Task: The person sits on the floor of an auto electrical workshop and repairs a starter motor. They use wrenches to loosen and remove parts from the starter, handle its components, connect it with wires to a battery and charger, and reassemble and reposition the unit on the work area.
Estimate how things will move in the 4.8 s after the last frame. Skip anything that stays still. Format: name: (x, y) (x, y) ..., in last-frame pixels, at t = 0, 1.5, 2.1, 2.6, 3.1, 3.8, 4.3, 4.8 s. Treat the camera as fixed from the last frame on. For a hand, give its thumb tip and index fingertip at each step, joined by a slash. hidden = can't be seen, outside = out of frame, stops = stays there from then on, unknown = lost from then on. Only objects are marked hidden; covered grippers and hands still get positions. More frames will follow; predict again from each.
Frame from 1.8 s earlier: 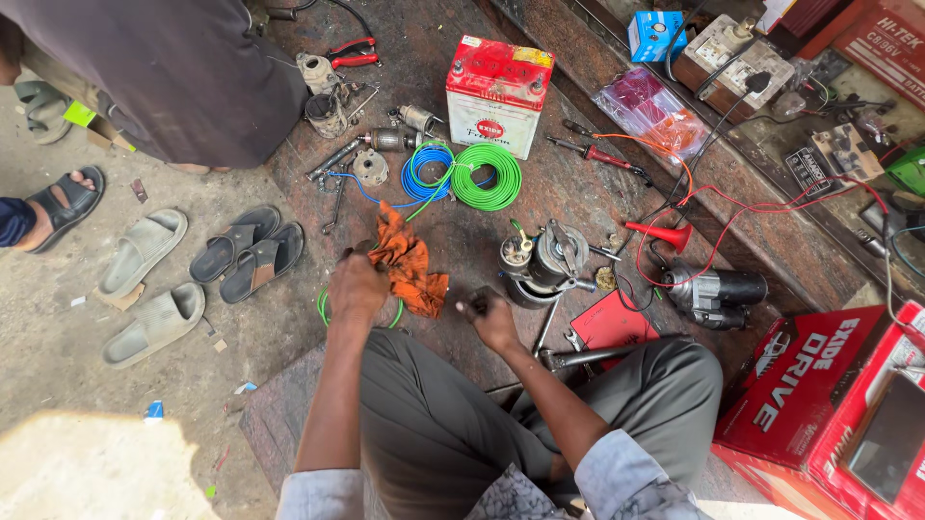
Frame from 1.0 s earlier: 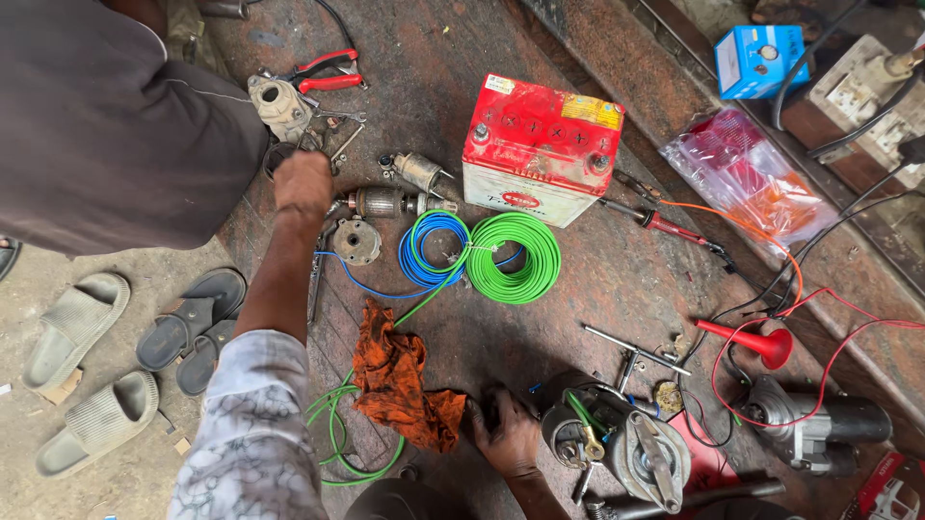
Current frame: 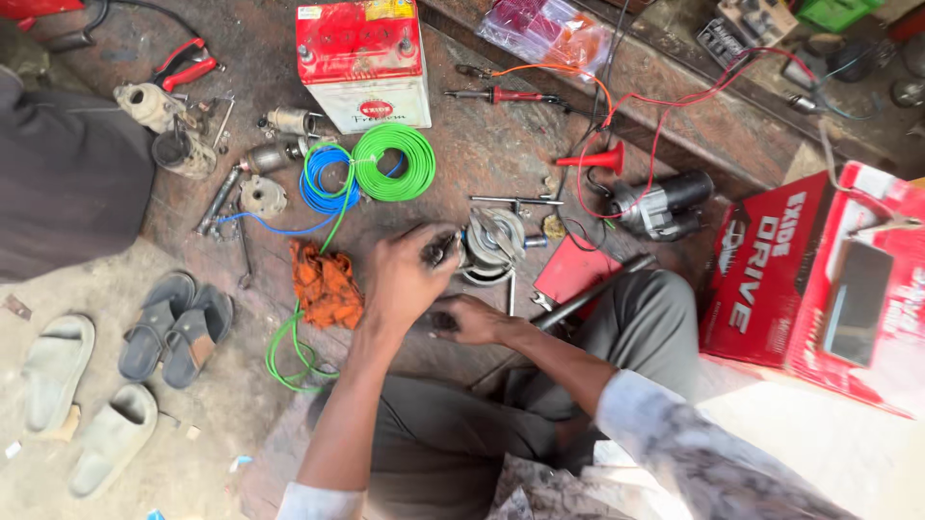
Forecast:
starter motor with green lead: (481, 246) (484, 249) (476, 264) (480, 259) (482, 265) (495, 274) (507, 259) (511, 263)
open-end wrench: (549, 308) (549, 308) (549, 308) (549, 308) (549, 308) (549, 308) (549, 308) (568, 276)
left hand: (453, 250)/(447, 226) (452, 263)/(453, 235) (479, 286)/(454, 229) (479, 282)/(463, 228) (483, 286)/(461, 234) (496, 290)/(473, 239) (500, 268)/(477, 249) (493, 266)/(489, 250)
right hand: (434, 336)/(426, 318) (542, 322)/(542, 307) (476, 271)/(464, 257) (476, 280)/(476, 250) (479, 275)/(479, 256) (486, 290)/(481, 274) (551, 247)/(554, 227) (558, 302)/(558, 277)

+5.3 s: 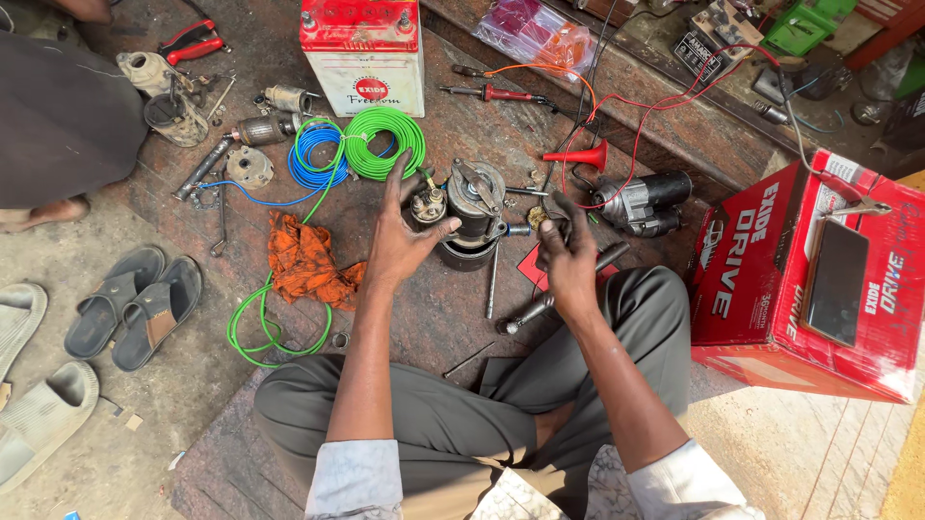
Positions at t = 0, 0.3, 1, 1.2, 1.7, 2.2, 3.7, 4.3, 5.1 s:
starter motor with green lead: (461, 211) (474, 210) (486, 231) (488, 229) (487, 230) (493, 234) (503, 230) stops
open-end wrench: (555, 215) (543, 246) (521, 306) (552, 291) (561, 200) (564, 173) (566, 201) (562, 205) (557, 191)
left hand: (457, 222)/(404, 153) (490, 245)/(412, 220) (490, 159)/(469, 164) (497, 161)/(483, 166) (492, 161)/(475, 172) (506, 203)/(493, 183) (499, 197)/(491, 188) (497, 196)/(493, 184) (510, 220)/(497, 188)
right hand: (539, 230)/(550, 204) (494, 188)/(503, 169) (512, 314)/(503, 316) (545, 287)/(542, 286) (554, 203)/(558, 202) (561, 167)/(583, 136) (558, 212)/(550, 194) (561, 217)/(546, 200) (547, 199)/(546, 192)

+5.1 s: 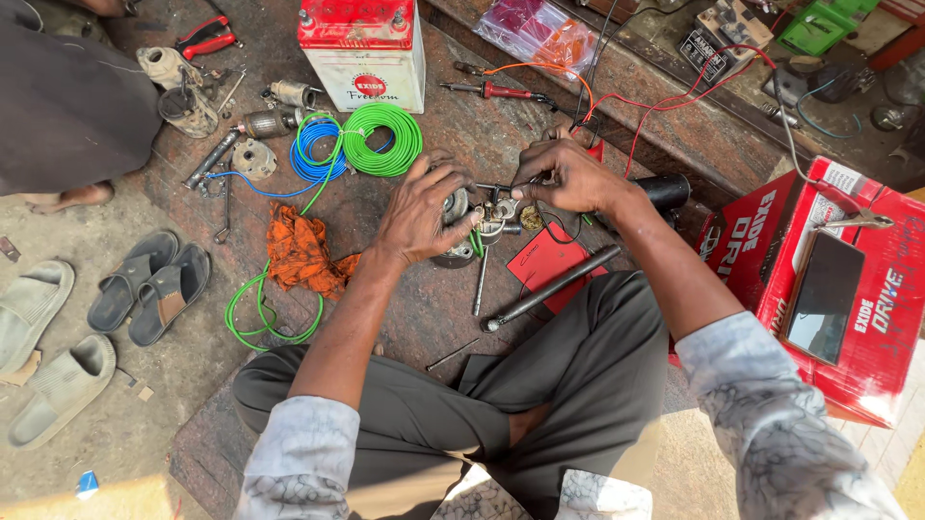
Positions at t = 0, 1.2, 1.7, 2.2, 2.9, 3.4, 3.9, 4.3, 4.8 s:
open-end wrench: (522, 194) (549, 157) (544, 225) (529, 257) (519, 259) (509, 259) (517, 259) (513, 229) (521, 220)
left hand: (476, 221)/(465, 188) (472, 227)/(479, 193) (492, 218)/(481, 200) (495, 216)/(489, 194) (493, 211)/(483, 199) (491, 221)/(481, 197) (498, 213)/(477, 205) (497, 203)/(479, 184) (486, 203)/(476, 188)
right hand: (518, 200)/(518, 193) (525, 179)/(540, 154) (517, 228)/(518, 230) (505, 258)/(506, 260) (497, 265)/(500, 270) (491, 273)/(493, 273) (496, 268)/(498, 265) (481, 230)/(486, 227) (483, 223)/(488, 217)

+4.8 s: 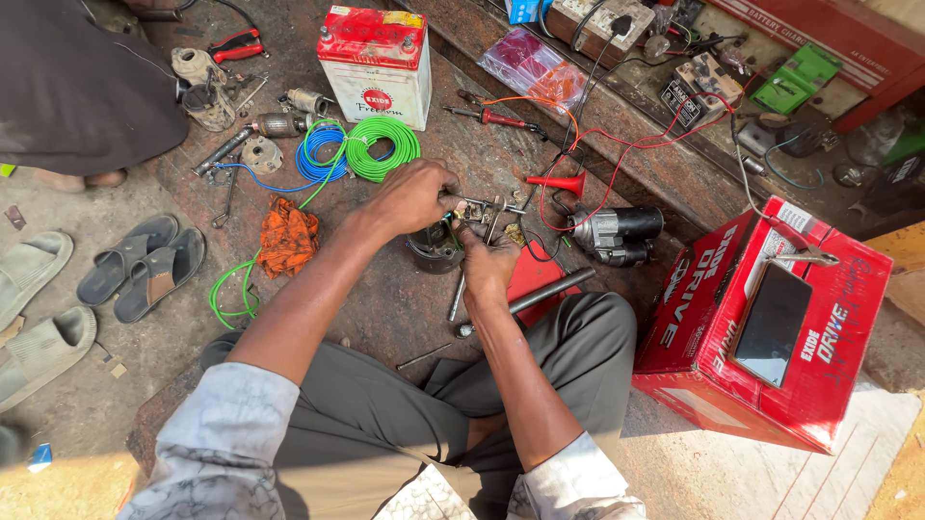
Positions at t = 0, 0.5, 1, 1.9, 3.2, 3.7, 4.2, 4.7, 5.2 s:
starter motor with green lead: (445, 231) (436, 210) (439, 220) (437, 218) (436, 214) (428, 211) (428, 222) stops
open-end wrench: (491, 225) (497, 235) (489, 201) (479, 201) (464, 252) (436, 201) (410, 194) stops
left hand: (458, 204)/(452, 190) (444, 242)/(434, 224) (443, 182)/(434, 173) (439, 265)/(410, 198) (426, 219)/(429, 188) (448, 245)/(414, 210) (425, 242)/(416, 206) (439, 236)/(414, 205) (440, 232)/(411, 207)
right hand: (456, 223)/(462, 219) (498, 256)/(494, 246) (486, 204)/(493, 200) (481, 206)/(471, 195) (462, 259)/(460, 257) (448, 204)/(452, 188) (419, 186)/(421, 180) (422, 200)/(415, 181) (451, 205)/(413, 168)

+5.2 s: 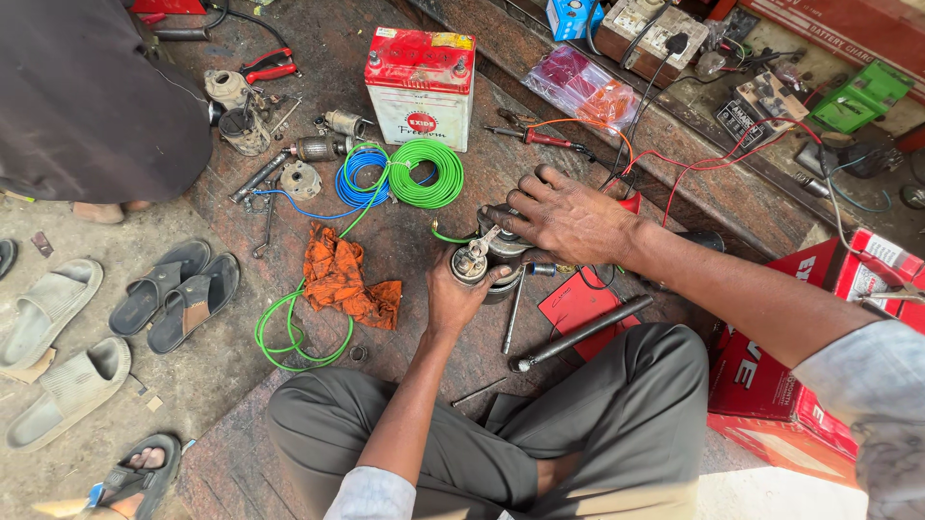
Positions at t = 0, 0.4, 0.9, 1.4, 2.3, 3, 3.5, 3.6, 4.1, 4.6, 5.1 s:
open-end wrench: (490, 235) (495, 236) (491, 236) (453, 223) (476, 226) (474, 227) (481, 212) (483, 226) (488, 232) stops
right hand: (530, 248)/(490, 210) (532, 245)/(502, 216) (516, 238)/(497, 222) (476, 217)/(466, 205) (480, 215)/(477, 210) (476, 218)/(474, 215) (485, 203)/(489, 193) (487, 211)/(488, 203) (498, 218)/(499, 211) (506, 229)/(496, 212) (518, 256)/(512, 213)

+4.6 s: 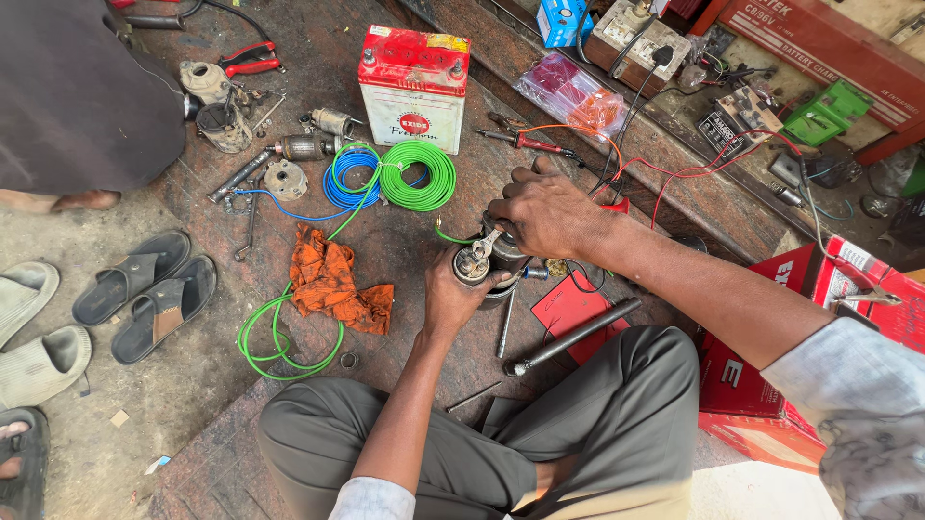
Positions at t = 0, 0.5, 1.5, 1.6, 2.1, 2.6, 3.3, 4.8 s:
open-end wrench: (491, 238) (494, 239) (497, 237) (495, 237) (495, 236) (497, 239) (468, 200) (483, 230)
left hand: (509, 278)/(480, 243) (508, 277)/(478, 241) (102, 126)/outside (27, 66)/(5, 55) (514, 279)/(471, 238) (512, 271)/(480, 249) stops
right hand: (510, 236)/(500, 219) (523, 264)/(518, 220) (527, 271)/(514, 219) (525, 270)/(520, 221) (530, 275)/(509, 214) (527, 249)/(533, 214) (489, 203)/(491, 181) (485, 224)/(489, 211)

